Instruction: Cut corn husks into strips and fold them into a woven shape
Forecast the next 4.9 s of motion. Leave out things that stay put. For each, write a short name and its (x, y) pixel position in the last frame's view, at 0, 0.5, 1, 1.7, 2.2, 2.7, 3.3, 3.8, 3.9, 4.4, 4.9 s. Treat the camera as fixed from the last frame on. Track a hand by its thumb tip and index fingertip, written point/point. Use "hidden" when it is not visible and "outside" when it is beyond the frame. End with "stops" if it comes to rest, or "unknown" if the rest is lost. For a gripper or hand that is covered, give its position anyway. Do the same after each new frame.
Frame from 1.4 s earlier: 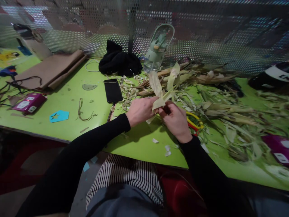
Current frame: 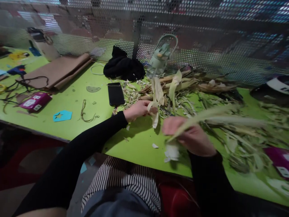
pale green corn husk strips: (171, 125) (156, 119) (160, 113) (155, 104) (155, 103) (156, 102) (153, 100) (155, 103) (157, 104) (159, 106) (160, 106)
left hand: (158, 112)/(154, 111) (162, 105)/(155, 111) (158, 111)/(156, 115) (153, 98)/(151, 105) (156, 99)/(153, 104) (158, 101)/(155, 106) (154, 103)/(158, 108) (159, 111)/(159, 113) (158, 114)/(159, 112) (161, 116)/(162, 115) (158, 114)/(157, 114)

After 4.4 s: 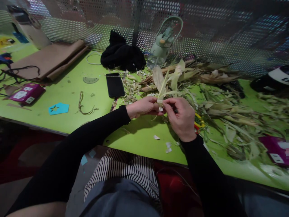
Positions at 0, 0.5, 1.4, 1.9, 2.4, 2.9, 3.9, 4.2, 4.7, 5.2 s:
pale green corn husk strips: (161, 96) (162, 97) (174, 96) (176, 105) (175, 107) (174, 101) (173, 105) (171, 103) (170, 103) (164, 102)
left hand: (163, 107)/(164, 106) (160, 105)/(160, 104) (164, 108)/(167, 110) (164, 113)/(168, 118) (163, 117)/(164, 121) (169, 106)/(169, 113) (168, 106)/(166, 111) (168, 103)/(162, 110) (165, 102)/(159, 109) (159, 101)/(154, 103)
right hand: (164, 103)/(161, 104) (161, 106)/(158, 107) (165, 104)/(166, 100) (177, 97)/(173, 98) (182, 95)/(176, 99) (178, 97)/(170, 100) (173, 100)/(171, 102) (171, 102)/(168, 99) (179, 96)/(177, 99) (165, 105)/(159, 99)

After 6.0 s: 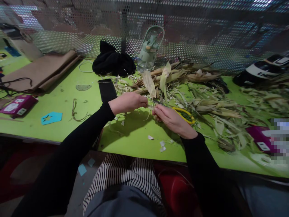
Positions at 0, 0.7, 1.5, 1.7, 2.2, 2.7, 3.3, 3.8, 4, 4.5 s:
pale green corn husk strips: (151, 108) (146, 110) (159, 83) (153, 85) (152, 86) (157, 88) (132, 74) (116, 60) (122, 60) (148, 71)
left hand: (146, 104)/(144, 107) (145, 111)/(141, 117) (157, 98)/(158, 100) (163, 101)/(169, 102) (159, 101)/(166, 104) (163, 101)/(167, 104) (135, 80)/(138, 83) (120, 63)/(124, 63) (126, 67)/(131, 66) (149, 82)/(152, 87)
right hand: (153, 108)/(154, 116) (148, 114)/(145, 112) (163, 100)/(158, 106) (158, 102)/(154, 106) (154, 103)/(156, 113) (157, 103)/(156, 112) (156, 110)/(155, 114) (174, 113)/(177, 116) (160, 117)/(164, 119) (163, 104)/(169, 104)

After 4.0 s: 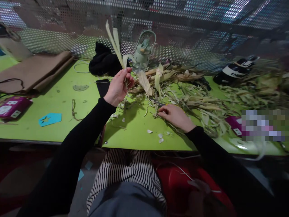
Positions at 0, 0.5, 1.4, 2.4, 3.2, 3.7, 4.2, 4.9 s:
pale green corn husk strips: (121, 61) (147, 71) (159, 88) (155, 84) (145, 85) (147, 87) (151, 88) (156, 99)
left hand: (125, 68)/(129, 67) (147, 82)/(150, 85) (155, 98)/(158, 102) (150, 94)/(152, 97) (143, 93)/(146, 95) (145, 95)/(145, 98) (147, 97)/(147, 101) (150, 102)/(150, 108)
right hand: (157, 113)/(160, 115) (161, 100)/(165, 101) (161, 92)/(163, 96) (154, 97)/(152, 94) (147, 100)/(148, 104) (146, 99)/(144, 97) (148, 100)/(150, 106) (158, 95)/(161, 103)

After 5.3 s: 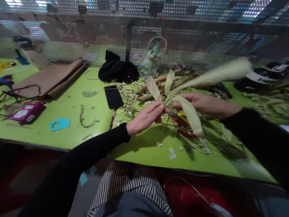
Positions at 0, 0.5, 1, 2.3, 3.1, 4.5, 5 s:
pale green corn husk strips: (176, 96) (165, 103) (171, 97) (156, 91) (156, 95) (160, 109) (161, 105)
left hand: (164, 105)/(167, 114) (154, 107)/(155, 112) (159, 104)/(161, 113) (155, 102)/(155, 108) (149, 103)/(150, 109) (154, 114)/(153, 115) (155, 111)/(156, 111)
right hand: (169, 106)/(173, 110) (155, 116)/(156, 120) (159, 114)/(164, 117) (159, 104)/(160, 109) (153, 109)/(155, 114) (172, 96)/(175, 92) (161, 108)/(160, 110)

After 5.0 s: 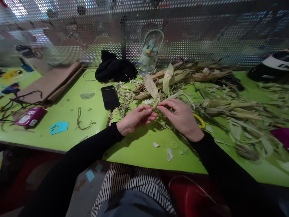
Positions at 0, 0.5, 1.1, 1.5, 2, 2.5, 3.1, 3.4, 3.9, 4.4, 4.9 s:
pale green corn husk strips: (157, 104) (156, 103) (156, 102) (157, 102) (157, 103) (156, 104) (153, 106) (152, 105) (156, 109) (156, 110) (156, 112)
left hand: (151, 110)/(152, 110) (152, 110)/(152, 110) (154, 113)/(153, 115) (150, 111)/(152, 112) (150, 111)/(151, 113) (151, 112)/(152, 112) (147, 105)/(146, 108) (144, 101)/(142, 104) (155, 107)/(148, 110) (152, 108)/(148, 113) (157, 118)/(153, 120)
right hand: (157, 106)/(156, 109) (154, 108)/(155, 109) (154, 109)/(154, 110) (153, 107)/(154, 110) (153, 112)/(152, 111) (152, 109)/(154, 112) (155, 108)/(156, 111) (159, 107)/(162, 111) (160, 107)/(163, 115) (157, 110)/(161, 117) (157, 109)/(157, 107)

